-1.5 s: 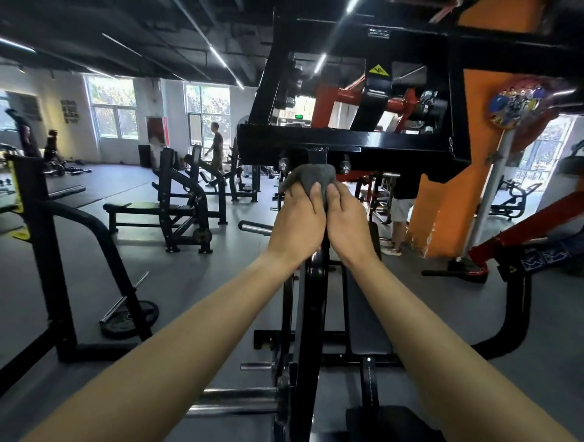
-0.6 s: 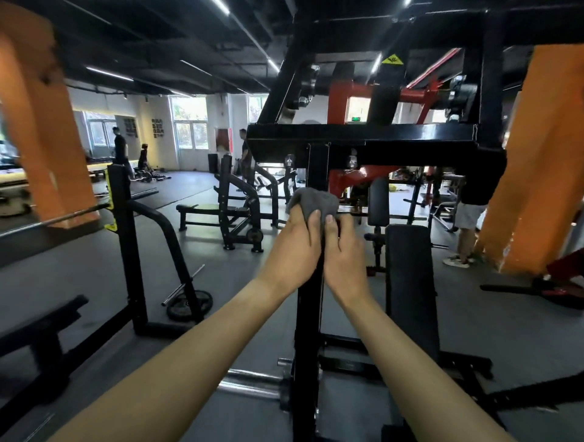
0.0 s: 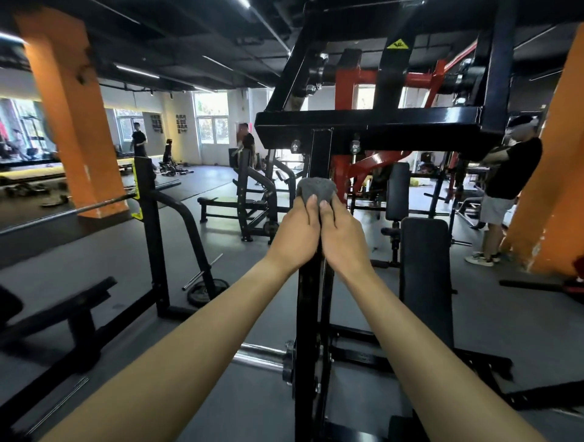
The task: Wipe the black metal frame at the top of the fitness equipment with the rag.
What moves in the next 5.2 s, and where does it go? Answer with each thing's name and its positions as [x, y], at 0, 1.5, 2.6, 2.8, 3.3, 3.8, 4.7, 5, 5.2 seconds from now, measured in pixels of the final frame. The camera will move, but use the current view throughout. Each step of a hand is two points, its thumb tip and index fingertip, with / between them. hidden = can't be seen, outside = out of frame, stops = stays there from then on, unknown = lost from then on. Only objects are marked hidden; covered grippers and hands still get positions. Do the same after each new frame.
grey rag: [317, 190] [308, 260] [307, 310] [311, 287] [309, 327] [297, 352] [294, 349] [306, 343] [307, 343]
left hand: [313, 196]/[317, 204] [299, 260]/[317, 264] [300, 291]/[317, 299] [302, 268]/[322, 278] [302, 304]/[316, 306] [287, 370]/[297, 357] [286, 363]/[292, 362] [292, 319]/[306, 312] [303, 306]/[316, 321]
right hand: [326, 200]/[322, 189] [312, 267]/[317, 265] [305, 317]/[319, 309] [306, 296]/[322, 281] [303, 330]/[314, 327] [312, 367]/[311, 356] [325, 330]/[305, 332] [329, 342]/[309, 343] [311, 351]/[308, 335]

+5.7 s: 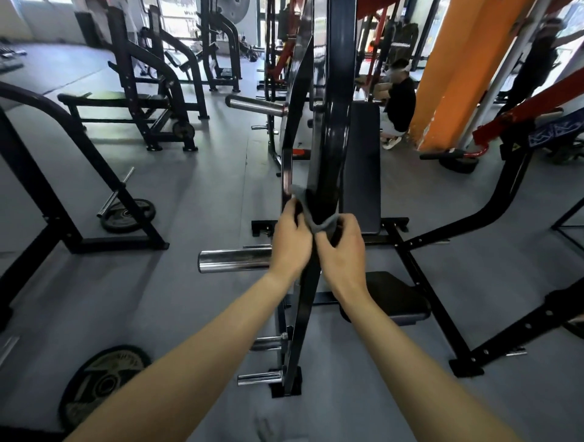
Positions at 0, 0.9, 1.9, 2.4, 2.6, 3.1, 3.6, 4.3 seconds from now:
grey rag: [319, 224] [306, 273] [306, 291] [308, 292] [305, 294] [305, 307] [303, 313] [302, 334]
left hand: [306, 219]/[314, 208] [300, 281]/[304, 287] [293, 296]/[300, 308] [295, 299]/[306, 300] [300, 303]/[306, 295] [293, 296]/[300, 286] [296, 293]/[299, 285] [294, 321]/[296, 312]
right hand: [318, 231]/[325, 228] [317, 271]/[321, 267] [314, 283]/[321, 281] [315, 286]/[326, 286] [312, 294]/[320, 292] [315, 301]/[309, 286] [316, 310]/[309, 299] [313, 325]/[309, 322]

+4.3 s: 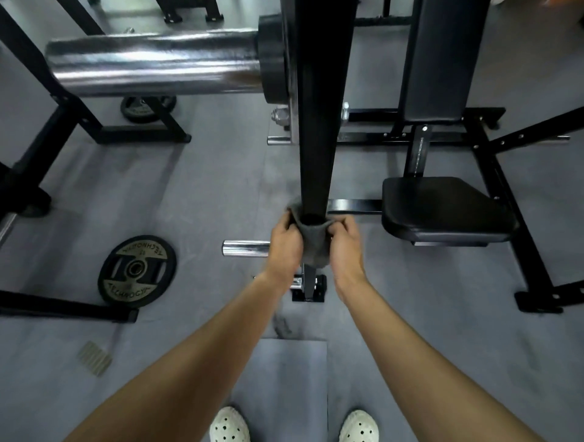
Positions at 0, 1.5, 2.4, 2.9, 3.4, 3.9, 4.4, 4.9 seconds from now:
grey rag: [315, 242] [310, 250] [307, 248] [304, 261] [304, 249] [303, 271] [305, 277] [309, 273]
left hand: [305, 223]/[311, 210] [310, 251]/[301, 243] [291, 227]/[298, 222] [300, 210]/[313, 217] [299, 252]/[303, 244] [305, 273]/[298, 274] [297, 272]/[294, 272] [298, 265]/[292, 260]
right hand: [332, 230]/[326, 225] [329, 218]/[317, 200] [322, 245]/[323, 234] [316, 257]/[319, 252] [323, 254]/[323, 252] [315, 272]/[318, 269] [320, 274]/[321, 269] [322, 263]/[318, 261]

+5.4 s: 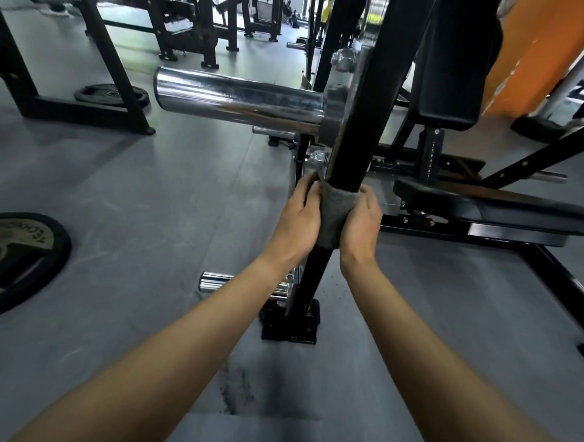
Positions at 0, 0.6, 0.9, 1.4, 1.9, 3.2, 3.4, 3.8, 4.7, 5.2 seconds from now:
grey rag: [334, 214] [325, 233] [332, 217] [328, 233] [318, 264] [317, 286] [316, 270] [309, 274] [297, 309] [293, 317]
left hand: [316, 183]/[330, 177] [311, 202]/[324, 210] [314, 185]/[329, 187] [310, 206]/[322, 201] [303, 240]/[309, 235] [302, 278]/[300, 269] [296, 263]/[302, 248] [294, 247]/[305, 239] [292, 273]/[291, 267] [287, 322]/[277, 317]
right hand: [355, 196]/[341, 189] [346, 228]/[334, 225] [353, 213]/[339, 210] [348, 221]/[342, 228] [334, 238]/[320, 237] [329, 248]/[319, 246] [332, 239]/[323, 236] [332, 256]/[326, 256] [304, 299]/[305, 309] [300, 307]/[301, 315]

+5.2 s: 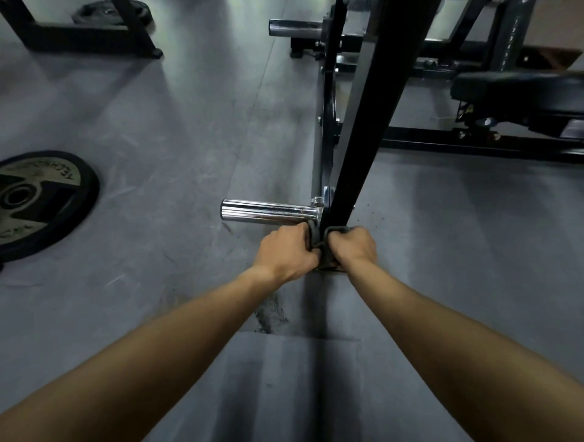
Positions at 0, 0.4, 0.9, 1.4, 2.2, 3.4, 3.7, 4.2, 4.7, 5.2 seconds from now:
grey rag: [324, 244] [319, 245] [315, 251] [318, 267] [325, 279] [330, 266] [332, 264] [329, 267] [325, 270] [308, 281]
left hand: [317, 249]/[307, 244] [309, 256]/[299, 251] [303, 260]/[298, 254] [295, 258]/[295, 260] [314, 248]/[307, 238] [319, 275]/[318, 270] [320, 274]/[314, 272] [314, 270]/[311, 270] [309, 269]/[311, 261] [301, 263]/[298, 260]
right hand: [332, 234]/[333, 243] [332, 239]/[334, 248] [329, 246]/[334, 252] [335, 261]/[335, 254] [332, 275]/[336, 275] [334, 247]/[334, 232] [336, 250]/[333, 237] [338, 255]/[335, 235] [338, 261]/[334, 243] [317, 265]/[325, 282]

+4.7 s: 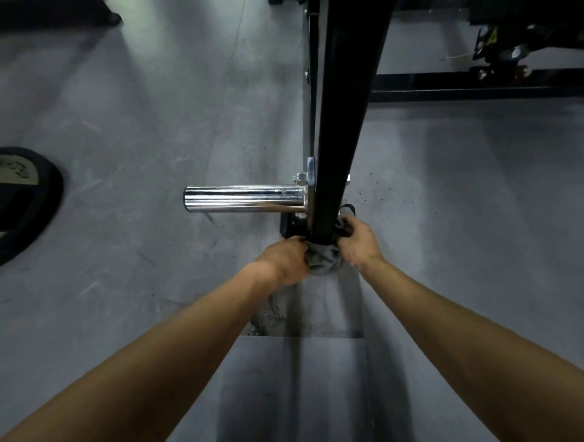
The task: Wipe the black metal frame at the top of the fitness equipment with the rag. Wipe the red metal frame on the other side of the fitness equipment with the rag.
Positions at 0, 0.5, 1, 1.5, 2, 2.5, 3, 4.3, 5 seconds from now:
grey rag: [323, 256] [303, 272] [260, 282] [46, 257] hidden hidden hidden hidden hidden
left hand: [304, 257]/[307, 246] [293, 252]/[290, 248] [236, 267]/[230, 243] outside unknown
right hand: [337, 244]/[331, 223] [312, 253]/[323, 271] [249, 262]/[264, 264] [58, 252]/[82, 214] unknown

